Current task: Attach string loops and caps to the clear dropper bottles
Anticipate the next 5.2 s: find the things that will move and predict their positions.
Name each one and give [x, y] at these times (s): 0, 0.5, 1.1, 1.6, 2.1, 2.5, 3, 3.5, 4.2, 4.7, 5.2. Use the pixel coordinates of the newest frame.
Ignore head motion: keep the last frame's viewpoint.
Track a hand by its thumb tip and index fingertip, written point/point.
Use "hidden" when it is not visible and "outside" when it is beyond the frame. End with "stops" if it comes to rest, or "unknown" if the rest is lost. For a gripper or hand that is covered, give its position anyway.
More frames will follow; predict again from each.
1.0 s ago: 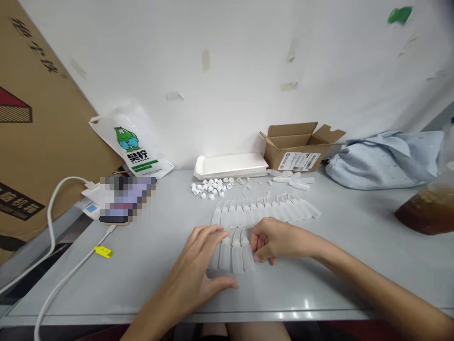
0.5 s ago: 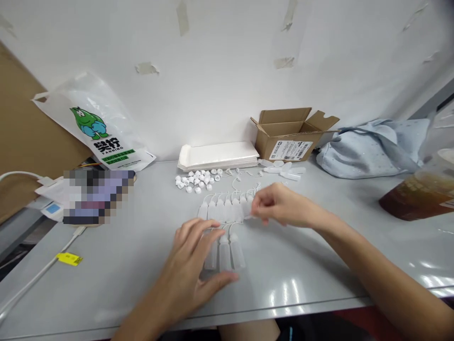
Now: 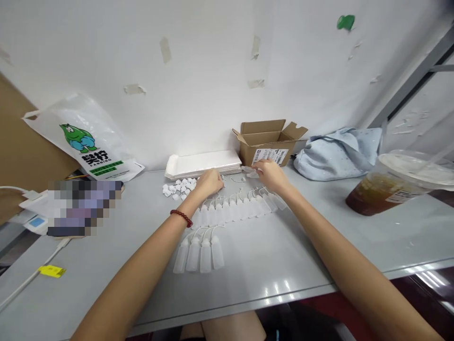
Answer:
clear dropper bottle: [249, 170] [250, 170] [217, 192] [218, 194] [222, 193] [222, 195] [223, 199] [224, 204] [226, 261] [227, 255] [227, 253]
white cap with string loop: hidden [199, 174] [209, 192] [210, 192] [213, 191] [216, 192] [220, 192] [222, 193] [225, 246] [224, 243] [223, 241]
left hand: [222, 185]/[223, 188] [201, 171]/[202, 172] [206, 191]/[211, 194] [206, 191]/[211, 193] [212, 193]/[214, 191] [218, 197]/[216, 191] [220, 201]/[215, 191] [227, 214]/[228, 193] [228, 276]/[232, 252] [228, 265]/[233, 244] [223, 267]/[227, 239]
right hand: [259, 171]/[251, 170] [259, 177]/[252, 174] [226, 197]/[215, 191] [224, 199]/[214, 194] [227, 197]/[217, 193] [226, 199]/[215, 194] [219, 197]/[214, 192] [221, 194]/[216, 197] [233, 266]/[252, 265] [235, 249]/[245, 250] [231, 253]/[244, 255]

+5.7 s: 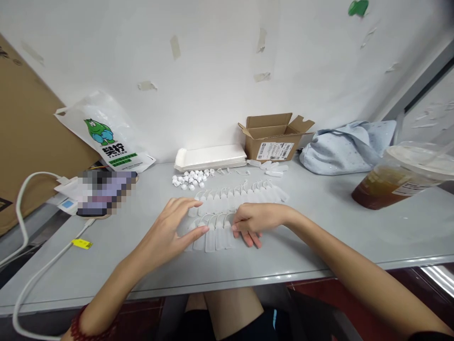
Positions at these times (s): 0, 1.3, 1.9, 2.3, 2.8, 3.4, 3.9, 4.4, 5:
clear dropper bottle: hidden [269, 167] [268, 166] [264, 163] [239, 181] [236, 180] [233, 185] [229, 190] [228, 183]
white cap with string loop: hidden hidden hidden [218, 165] [229, 178] [228, 177] [226, 180] [223, 187] [225, 176]
left hand: [206, 226]/[204, 205] [218, 166]/[220, 171] [214, 165]/[216, 170] [215, 164]/[216, 167] [226, 173]/[222, 178] [227, 176]/[228, 178] [227, 175]/[229, 181] [223, 184]/[223, 180] [220, 186]/[223, 175]
right hand: [234, 230]/[241, 241] [278, 175]/[275, 172] [273, 169]/[272, 165] [267, 166]/[267, 164] [239, 183]/[237, 179] [236, 184]/[233, 181] [231, 189]/[230, 188] [226, 187]/[227, 178] [224, 185]/[227, 180]

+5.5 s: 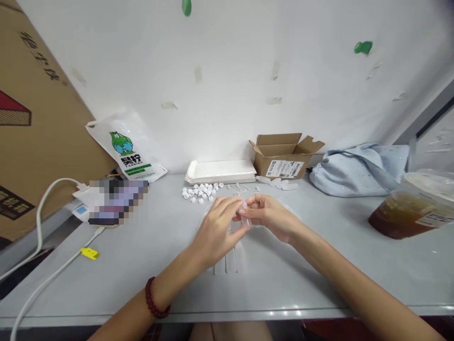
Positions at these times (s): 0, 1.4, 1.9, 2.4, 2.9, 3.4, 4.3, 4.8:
clear dropper bottle: [245, 214] [249, 255] stops
clear dropper bottle: hidden hidden [283, 183] [278, 182] [268, 182] [247, 195] [245, 194] [244, 194]
white cap with string loop: [244, 205] [246, 242] stops
left hand: [244, 223]/[249, 204] [220, 229]/[228, 231] [230, 192]/[236, 193] [234, 195]/[237, 200] [235, 184]/[239, 185] [237, 197]/[246, 187] [244, 208]/[249, 188] [243, 198]/[241, 187]
right hand: [238, 212]/[245, 207] [269, 197]/[276, 203] [292, 185]/[283, 180] [295, 191]/[286, 187] [272, 188]/[266, 182] [249, 196]/[242, 194] [245, 197]/[239, 183] [246, 198]/[239, 189]

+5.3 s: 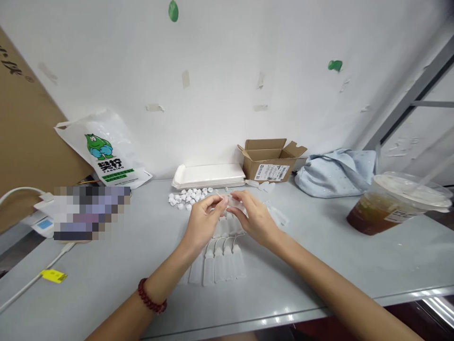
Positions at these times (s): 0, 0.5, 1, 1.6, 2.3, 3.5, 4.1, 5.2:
clear dropper bottle: [234, 203] [230, 202] [238, 216] [250, 263] stops
clear dropper bottle: hidden hidden hidden hidden hidden [264, 186] [267, 185] [234, 210]
white cap with string loop: [228, 198] [226, 197] [237, 208] hidden hidden [246, 248] stops
white cap with string loop: hidden hidden hidden hidden hidden [229, 195] [221, 202] [227, 200]
left hand: [232, 198]/[232, 203] [225, 201]/[221, 188] [242, 228]/[245, 207] [254, 283]/[251, 260] [252, 283]/[249, 259] [230, 197]/[232, 202] [224, 202]/[222, 208] [224, 198]/[229, 199]
right hand: [231, 207]/[229, 196] [231, 205]/[229, 200] [240, 216]/[240, 215] [263, 257]/[266, 267] [264, 262]/[260, 267] [270, 185]/[267, 188] [267, 183]/[266, 184] [234, 220]/[232, 203]

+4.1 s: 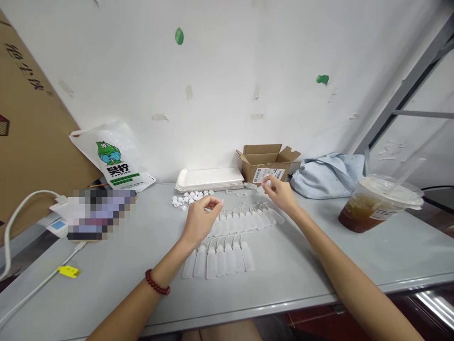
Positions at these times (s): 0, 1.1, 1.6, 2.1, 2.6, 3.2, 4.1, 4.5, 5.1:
clear dropper bottle: [264, 187] [232, 209] [232, 211] [236, 205] [235, 207] [261, 259] [256, 253] stops
white cap with string loop: [221, 203] [226, 200] [227, 204] [233, 198] [234, 198] hidden hidden [250, 242] [250, 242]
left hand: [223, 202]/[222, 208] [224, 199]/[228, 199] [227, 203]/[230, 202] [231, 216]/[237, 193] [237, 214]/[239, 199] [263, 271]/[263, 250] [258, 267]/[255, 246] [236, 204]/[237, 203] unknown
right hand: [264, 185]/[262, 185] [232, 218]/[231, 202] [232, 218]/[229, 202] [234, 207]/[239, 198] [234, 205]/[239, 198] [265, 249]/[270, 255] [260, 248]/[266, 253] [269, 187]/[263, 185] [270, 188]/[262, 190]

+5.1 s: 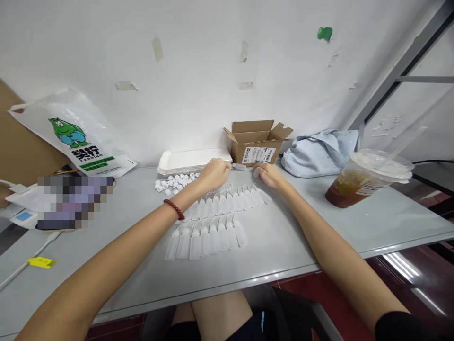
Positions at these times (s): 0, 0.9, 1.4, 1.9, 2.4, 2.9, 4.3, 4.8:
clear dropper bottle: [256, 172] [221, 190] [221, 188] [226, 183] [233, 194] [251, 235] [248, 231] [248, 231]
white cap with string loop: hidden [215, 179] [217, 180] [227, 175] [231, 185] [252, 221] [244, 221] [244, 221]
right hand: [259, 170]/[252, 171] [221, 196]/[226, 190] [221, 194]/[217, 181] [224, 183]/[222, 176] [231, 194]/[230, 191] [254, 220]/[259, 227] [244, 168]/[239, 165] [242, 173]/[237, 170]

